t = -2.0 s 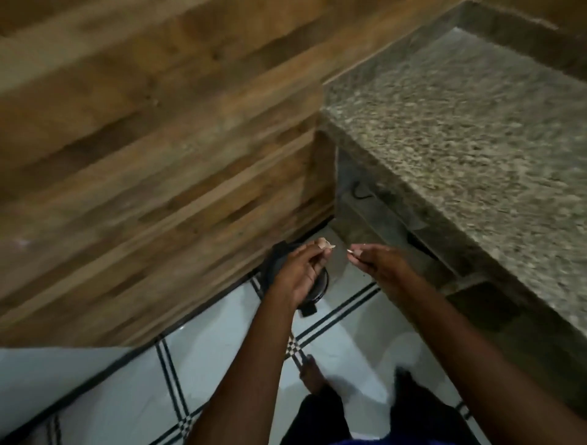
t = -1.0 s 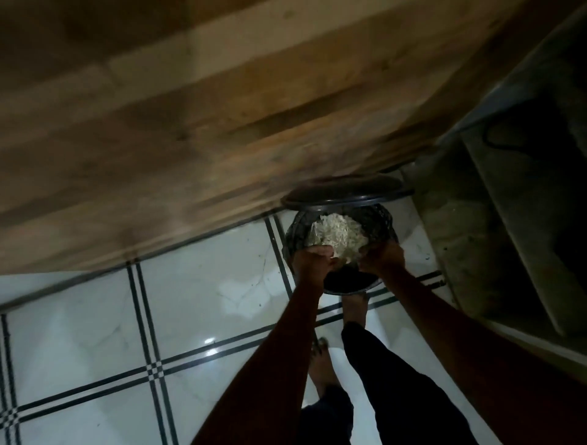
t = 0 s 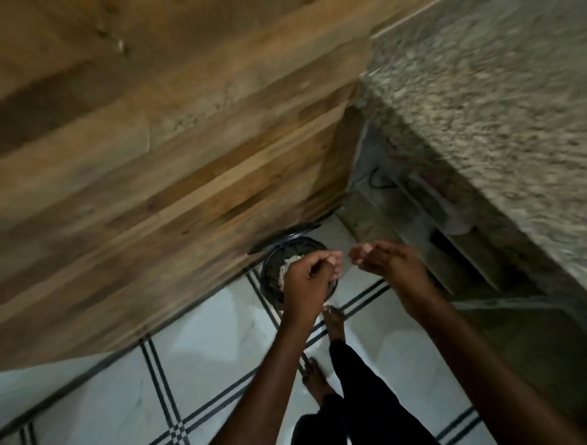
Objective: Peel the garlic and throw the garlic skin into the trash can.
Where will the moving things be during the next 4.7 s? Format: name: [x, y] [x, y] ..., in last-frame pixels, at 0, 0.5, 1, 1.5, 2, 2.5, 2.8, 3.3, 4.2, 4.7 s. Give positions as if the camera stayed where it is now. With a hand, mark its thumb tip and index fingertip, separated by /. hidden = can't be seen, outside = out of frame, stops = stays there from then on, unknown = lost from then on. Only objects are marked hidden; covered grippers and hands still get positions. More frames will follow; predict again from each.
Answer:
left hand: [331, 261]/[342, 256] outside outside outside outside outside outside outside outside outside
right hand: [362, 249]/[354, 252] outside outside outside outside outside outside outside outside outside

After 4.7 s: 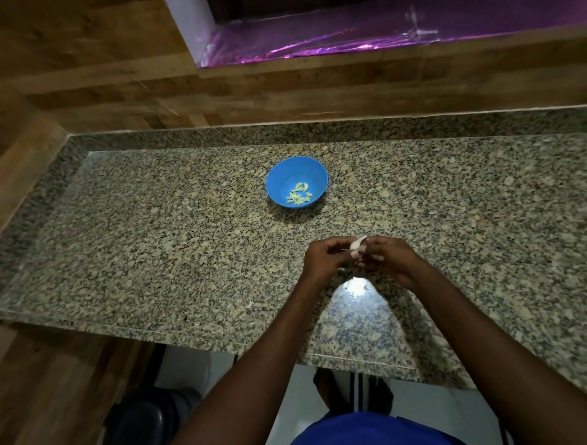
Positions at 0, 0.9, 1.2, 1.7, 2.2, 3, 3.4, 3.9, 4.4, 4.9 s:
garlic bulb: [357, 245] [360, 250] [357, 244] [359, 244] [359, 246] [339, 251] stops
left hand: [357, 256]/[354, 243] [355, 259]/[358, 241] [349, 251]/[351, 235] [360, 246]/[358, 236] [357, 250]/[358, 240] [329, 255]/[332, 245] [352, 292]/[353, 273] [354, 291]/[351, 269] [344, 292]/[348, 269] [340, 293]/[342, 268]
right hand: [359, 252]/[359, 250] [368, 243]/[365, 244] [364, 249]/[363, 243] [366, 247]/[367, 245] [368, 252]/[367, 247] [383, 268]/[386, 267] [384, 270]/[382, 267] [379, 272]/[386, 271] [377, 280]/[387, 275] [373, 262]/[376, 266]

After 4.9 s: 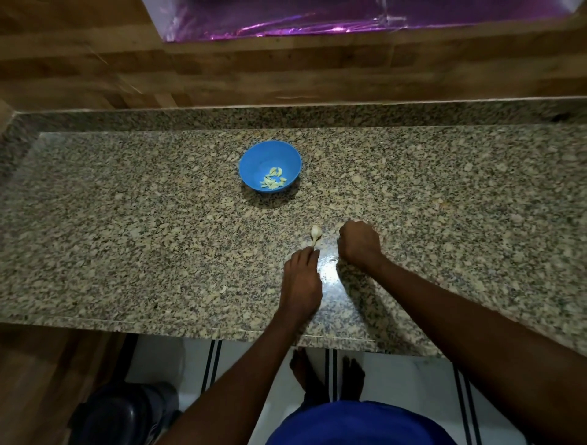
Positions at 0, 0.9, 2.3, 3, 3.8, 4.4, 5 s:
garlic clove: [340, 227] hidden [361, 253] [368, 263] [366, 266] [368, 262] [367, 254]
left hand: [314, 274]/[316, 251] [316, 277]/[318, 247] [352, 255]/[355, 254] [357, 265]/[356, 265] [357, 267]/[351, 266] [351, 260]/[353, 259] [367, 257]/[365, 254]
right hand: [345, 244]/[348, 247] [353, 251]/[357, 256] [361, 264]/[370, 261] [373, 265]/[377, 277] [377, 263]/[373, 266] [375, 264]/[374, 263] [371, 259]/[371, 257]

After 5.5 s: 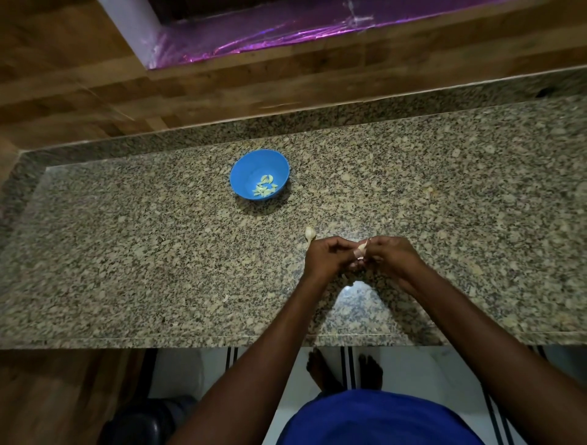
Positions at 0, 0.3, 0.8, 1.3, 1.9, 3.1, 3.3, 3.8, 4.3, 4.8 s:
left hand: [361, 255]/[358, 250] [359, 257]/[358, 252] [350, 251]/[351, 252] [353, 250]/[354, 246] [350, 248]/[352, 245] [356, 247]/[355, 247] [346, 253]/[350, 255] [357, 245]/[359, 241] stops
right hand: [358, 256]/[361, 252] [360, 259]/[362, 255] [368, 260]/[364, 258] [359, 252]/[361, 258] [364, 252]/[366, 257] [375, 251]/[375, 258] [377, 252]/[376, 257] [371, 248]/[370, 254] [369, 248]/[366, 253] [365, 245]/[366, 254]

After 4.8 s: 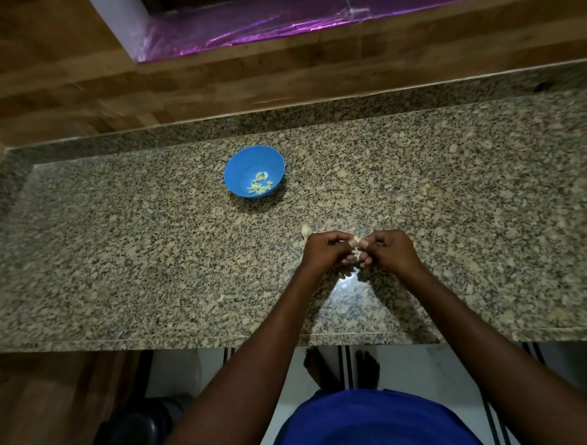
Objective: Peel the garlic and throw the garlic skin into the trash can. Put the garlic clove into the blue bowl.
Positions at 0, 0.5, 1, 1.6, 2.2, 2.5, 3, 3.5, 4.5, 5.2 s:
garlic skin scraps: hidden hidden hidden hidden hidden hidden hidden hidden [224, 334] outside
left hand: [354, 245]/[353, 243] [351, 242]/[351, 238] [349, 240]/[349, 245] [357, 237]/[355, 243] [337, 234]/[342, 232] [366, 258]/[348, 247] [324, 261]/[331, 261] [342, 274]/[342, 275] [224, 332]/[220, 331] outside
right hand: [362, 243]/[363, 252] [358, 250]/[361, 253] [363, 248]/[359, 248] [365, 248]/[365, 248] [371, 248]/[369, 253] [377, 252]/[372, 257] [380, 254]/[376, 255] [379, 253]/[370, 248] [264, 321]/[258, 321] outside

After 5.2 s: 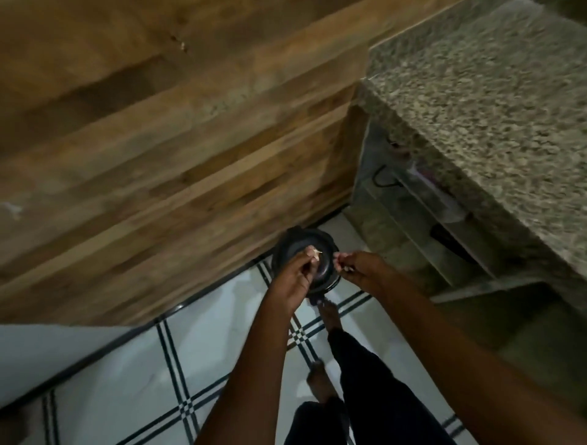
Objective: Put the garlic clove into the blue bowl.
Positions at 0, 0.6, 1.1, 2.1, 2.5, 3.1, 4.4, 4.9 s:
left hand: [312, 256]/[317, 250] [302, 264]/[305, 260] [298, 256]/[299, 256] outside outside outside outside outside
right hand: [339, 260]/[334, 258] [321, 249]/[316, 252] [320, 260]/[322, 258] outside outside outside outside outside

